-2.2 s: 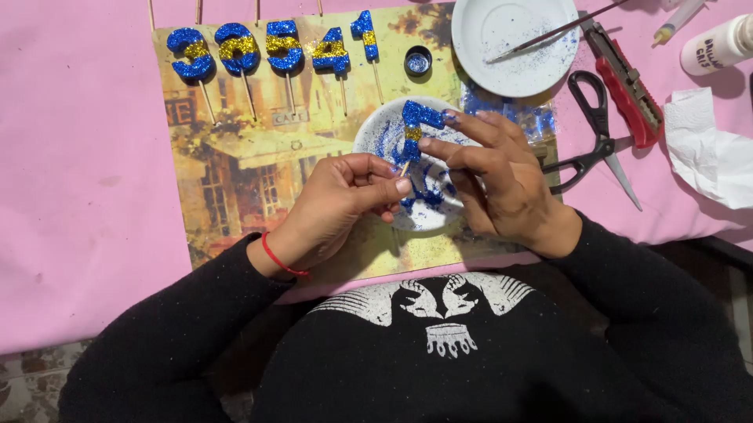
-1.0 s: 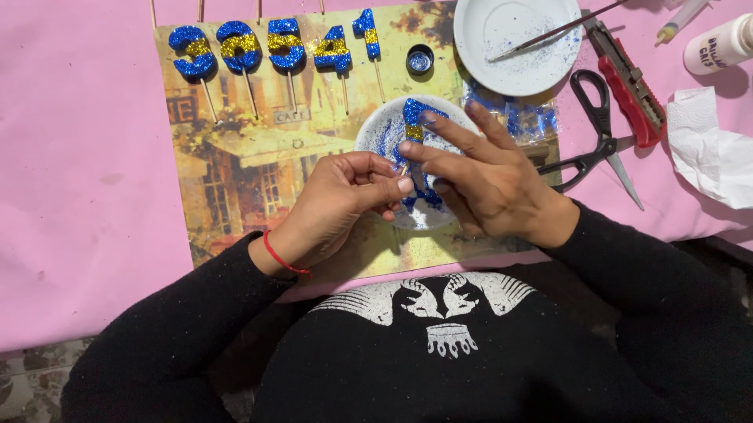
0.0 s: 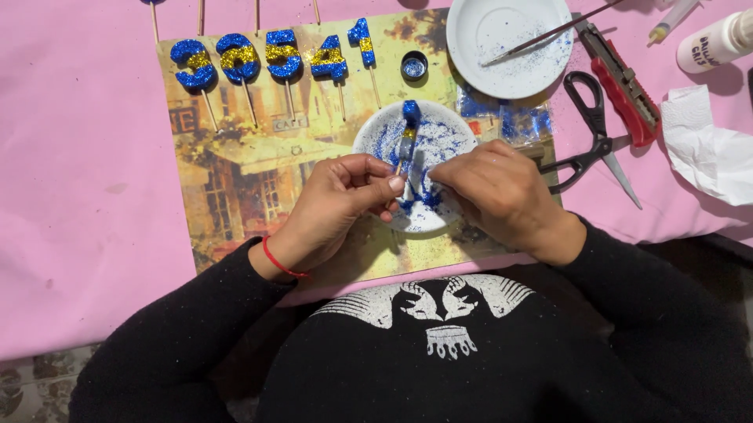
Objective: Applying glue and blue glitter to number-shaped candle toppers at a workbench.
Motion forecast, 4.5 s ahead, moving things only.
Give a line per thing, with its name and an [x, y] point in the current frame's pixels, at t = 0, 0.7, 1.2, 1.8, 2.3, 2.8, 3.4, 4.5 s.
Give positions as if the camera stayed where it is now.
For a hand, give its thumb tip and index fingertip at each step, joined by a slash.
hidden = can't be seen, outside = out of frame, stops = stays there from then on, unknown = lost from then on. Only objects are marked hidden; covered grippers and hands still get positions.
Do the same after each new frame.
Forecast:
thin brown-handled paintbrush: [558, 31] [558, 31] [553, 21] [562, 20] [575, 30] [584, 30] [529, 155] [495, 172]
right hand: [439, 178]/[427, 173] [593, 49]/[602, 40] [571, 14]/[590, 23] outside/[614, 4] [580, 11]/[584, 25] [602, 0]/[586, 32] [543, 154]/[534, 154] [504, 181]/[503, 175]

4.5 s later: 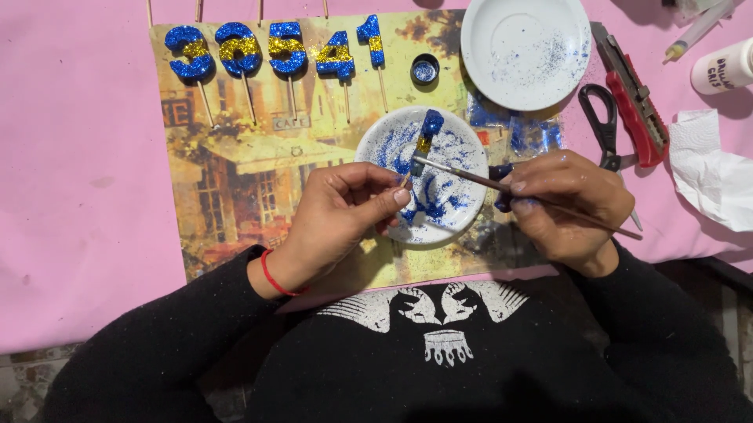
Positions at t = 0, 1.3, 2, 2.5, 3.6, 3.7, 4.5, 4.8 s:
thin brown-handled paintbrush: [518, 194] [524, 195] [514, 216] [531, 205] [537, 203] [537, 201] [598, 27] [565, 26]
right hand: [518, 195]/[517, 188] [525, 197]/[524, 183] [513, 236]/[510, 217] [529, 210]/[526, 196] [535, 200]/[531, 188] [536, 199]/[530, 186] [585, 5]/[591, 33] [568, 17]/[586, 14]

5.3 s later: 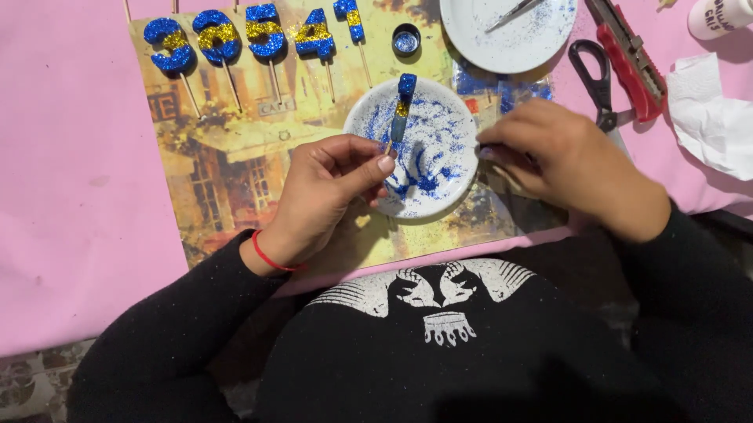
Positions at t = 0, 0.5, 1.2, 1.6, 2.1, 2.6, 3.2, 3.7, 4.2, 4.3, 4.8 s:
right hand: [491, 168]/[481, 140] [418, 172]/[393, 154] [418, 185]/[412, 173] [416, 178]/[412, 171] [411, 128]/[403, 129] [407, 133]/[405, 136] [414, 207]/[395, 197] [423, 164]/[407, 142] [395, 188]/[386, 185] [409, 196]/[395, 191] [450, 180]/[429, 160]

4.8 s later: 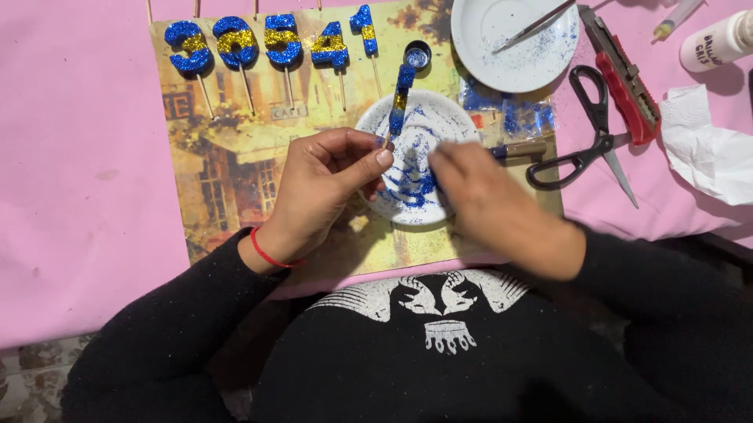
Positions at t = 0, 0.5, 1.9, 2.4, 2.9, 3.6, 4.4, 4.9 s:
blue and gold glitter number 7 candle: [400, 101] [402, 104] [406, 115] stops
left hand: [389, 154]/[384, 149] [391, 155]/[387, 153] [394, 168]/[390, 162] [396, 167]/[391, 162] [401, 171]/[393, 165] stops
right hand: [448, 181]/[429, 161] [419, 210]/[406, 191] [418, 116]/[412, 128] [432, 129]/[420, 119] [418, 207]/[400, 166] [436, 179]/[415, 192] [421, 145]/[417, 154] [446, 191]/[441, 175]

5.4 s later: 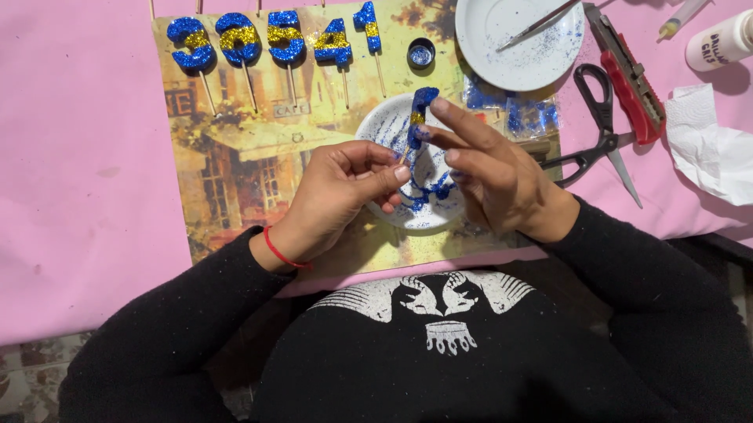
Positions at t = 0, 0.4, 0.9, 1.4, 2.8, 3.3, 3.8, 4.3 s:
thin brown-handled paintbrush: [548, 18] [548, 18] [548, 18] [548, 18] [548, 18] [548, 18] [558, 14] [577, 12]
left hand: [408, 172]/[403, 168] [406, 172]/[402, 168] [408, 175]/[403, 169] [406, 172]/[404, 169] [408, 169]/[412, 174] [404, 169]/[411, 174] [404, 175]/[413, 185] [402, 178]/[414, 181]
right hand: [449, 175]/[450, 157] [444, 197]/[439, 190] [453, 179]/[457, 169] [488, 166]/[518, 172] [448, 183]/[432, 183] [474, 149]/[481, 137] outside outside/[640, 1]

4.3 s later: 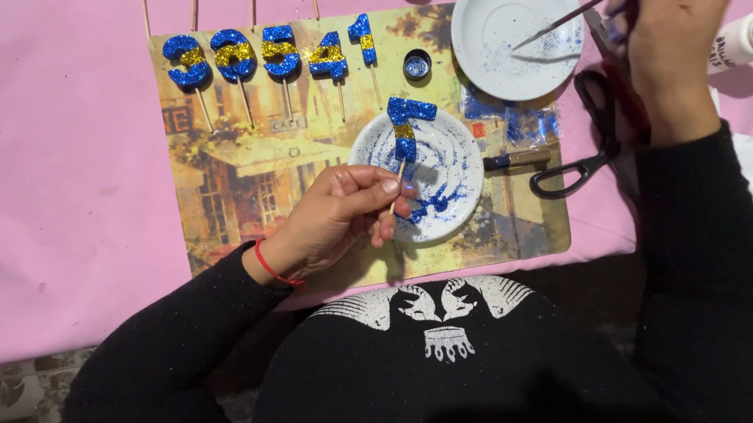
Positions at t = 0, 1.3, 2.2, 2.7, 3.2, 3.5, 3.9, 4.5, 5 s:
thin brown-handled paintbrush: [576, 13] [526, 175] [499, 183] [498, 195] [494, 199] [496, 193] [504, 196] [499, 193] [502, 201]
right hand: outside [560, 173]/[551, 162] [517, 185]/[521, 175] [513, 207]/[509, 193] [509, 214]/[504, 197] [512, 206]/[510, 193] [513, 202]/[512, 193] [509, 200]/[508, 189] [515, 205]/[511, 196]

